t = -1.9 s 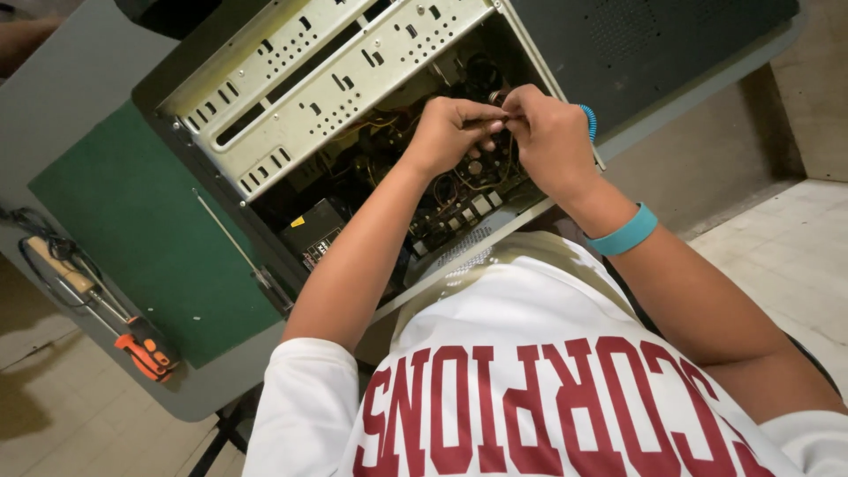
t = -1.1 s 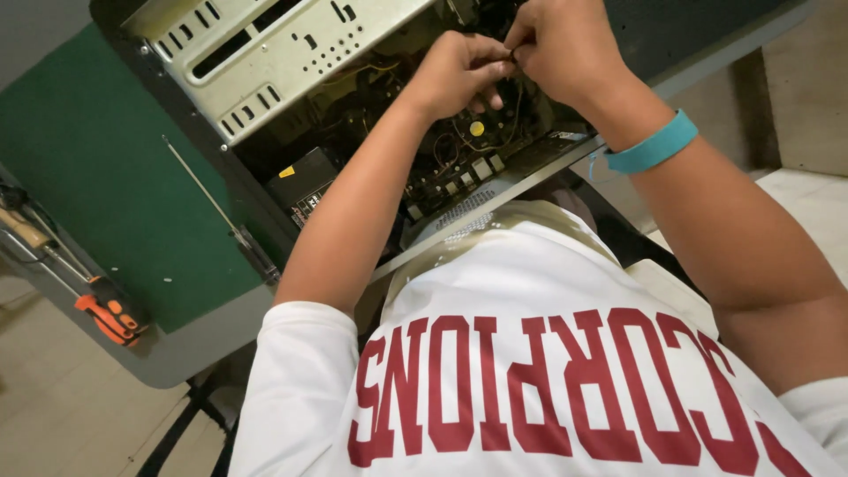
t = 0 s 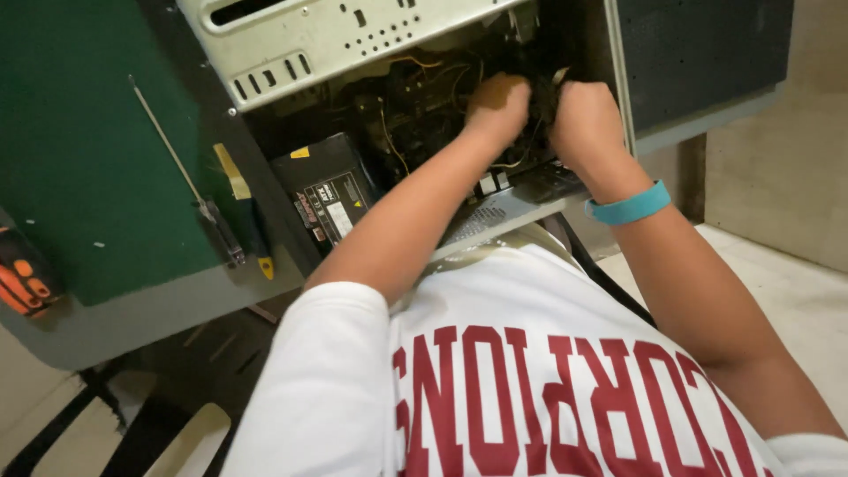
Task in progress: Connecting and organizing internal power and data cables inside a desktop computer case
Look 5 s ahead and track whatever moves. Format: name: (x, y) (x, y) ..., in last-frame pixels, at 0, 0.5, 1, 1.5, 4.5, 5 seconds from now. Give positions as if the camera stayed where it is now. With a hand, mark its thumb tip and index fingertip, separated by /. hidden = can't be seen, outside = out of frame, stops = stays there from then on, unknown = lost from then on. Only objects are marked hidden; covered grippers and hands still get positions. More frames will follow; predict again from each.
right hand: (568, 114)/(567, 124) (565, 112)/(561, 121) (556, 94)/(561, 97) (565, 97)/(565, 102) (561, 100)/(568, 108) (557, 98)/(568, 106)

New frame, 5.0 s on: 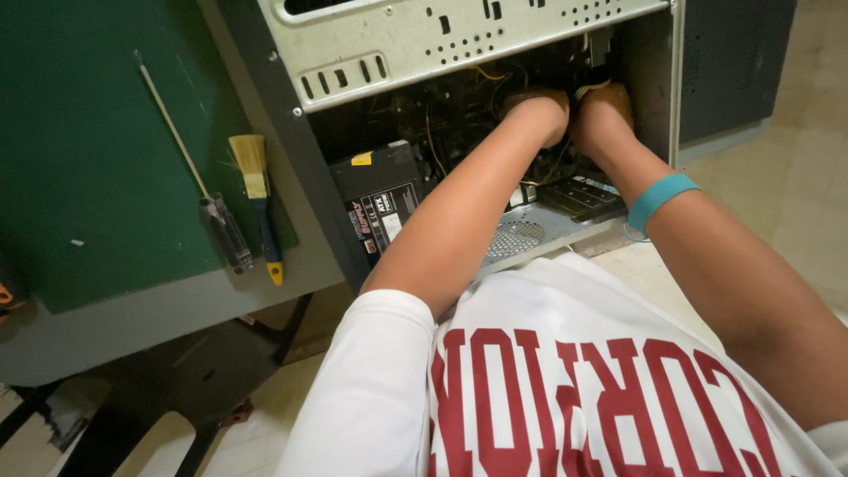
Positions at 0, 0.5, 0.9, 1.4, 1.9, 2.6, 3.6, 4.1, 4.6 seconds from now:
right hand: (578, 112)/(587, 121) (580, 119)/(589, 128) (577, 105)/(585, 116) (581, 103)/(591, 104) (573, 101)/(586, 113) (584, 117)/(590, 127) (590, 113)/(596, 116) (596, 110)/(600, 114) (599, 101)/(601, 107)

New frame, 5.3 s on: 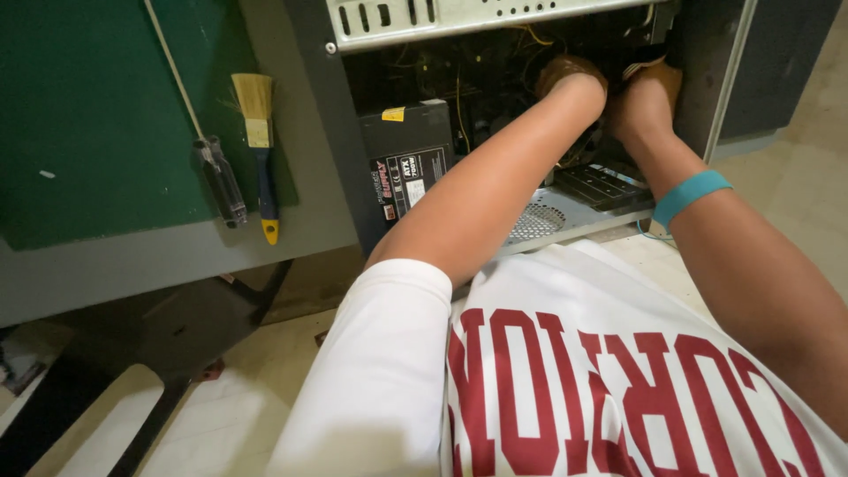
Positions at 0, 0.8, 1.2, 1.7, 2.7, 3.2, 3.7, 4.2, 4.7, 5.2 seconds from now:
left hand: (590, 89)/(582, 88) (600, 98)/(577, 93) (604, 94)/(580, 95) (602, 96)/(577, 94) (590, 106)/(575, 100) (591, 101)/(566, 99) (597, 97)/(567, 101) (594, 101)/(571, 97) (590, 96)/(568, 93) (594, 90)/(570, 88)
right hand: (619, 88)/(621, 94) (607, 96)/(612, 97) (609, 104)/(615, 103) (602, 106)/(611, 102) (597, 131)/(613, 125) (595, 131)/(612, 118) (595, 130)/(610, 115) (599, 139)/(611, 121) (599, 136)/(608, 117) (594, 136)/(601, 115)

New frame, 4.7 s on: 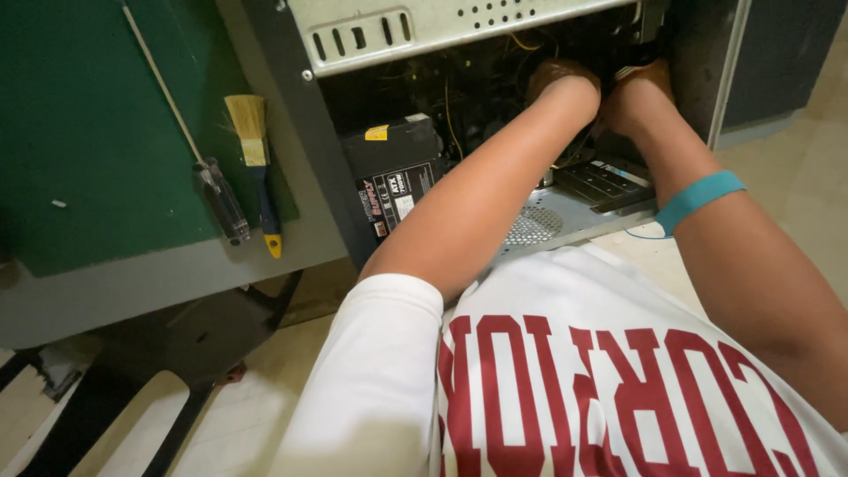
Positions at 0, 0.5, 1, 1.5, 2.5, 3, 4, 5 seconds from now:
left hand: (586, 80)/(563, 78) (588, 74)/(565, 73) (585, 77)/(563, 75) (589, 68)/(571, 71) (591, 90)/(578, 88) (596, 82)/(576, 89) (583, 105)/(580, 99) (586, 102)/(579, 95)
right hand: (596, 121)/(606, 100) (590, 122)/(597, 99) (615, 143)/(620, 125) (612, 84)/(617, 81) (621, 90)/(621, 100) (626, 96)/(626, 94) (607, 70)/(618, 82) (614, 99)/(625, 104)

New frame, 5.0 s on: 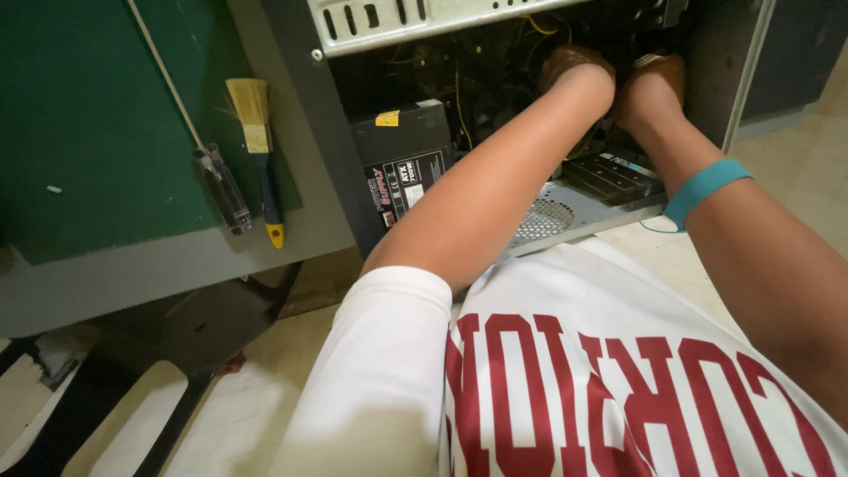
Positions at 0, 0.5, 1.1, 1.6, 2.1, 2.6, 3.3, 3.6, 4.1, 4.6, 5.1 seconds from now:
left hand: (590, 94)/(583, 87) (602, 76)/(579, 78) (603, 76)/(583, 81) (600, 81)/(582, 84) (589, 97)/(583, 94) (604, 81)/(587, 86) (607, 73)/(589, 79) (602, 80)/(583, 79) (604, 82)/(582, 86) (587, 92)/(574, 85) (567, 107)/(556, 96)
right hand: (618, 92)/(630, 98) (621, 98)/(626, 90) (621, 103)/(630, 100) (619, 99)/(632, 91) (620, 97)/(630, 104) (630, 106)/(638, 91) (616, 70)/(625, 74) (618, 72)/(627, 81) (623, 103)/(631, 77) (605, 118)/(611, 98) (664, 208)/(647, 195)

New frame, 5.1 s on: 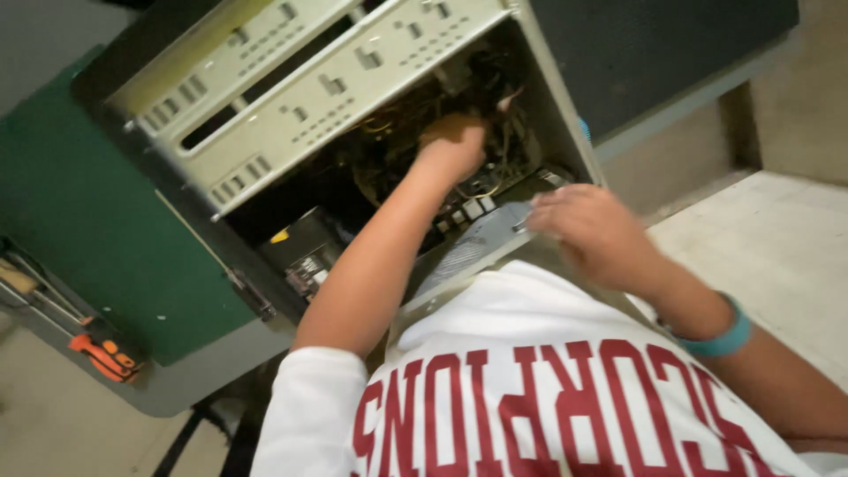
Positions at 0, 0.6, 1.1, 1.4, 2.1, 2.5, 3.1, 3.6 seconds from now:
left hand: (482, 143)/(471, 136) (491, 140)/(480, 135) (495, 129)/(493, 115) (498, 124)/(500, 101) (493, 122)/(476, 125) (512, 119)/(484, 124) (494, 119)/(488, 111) (501, 132)/(493, 105)

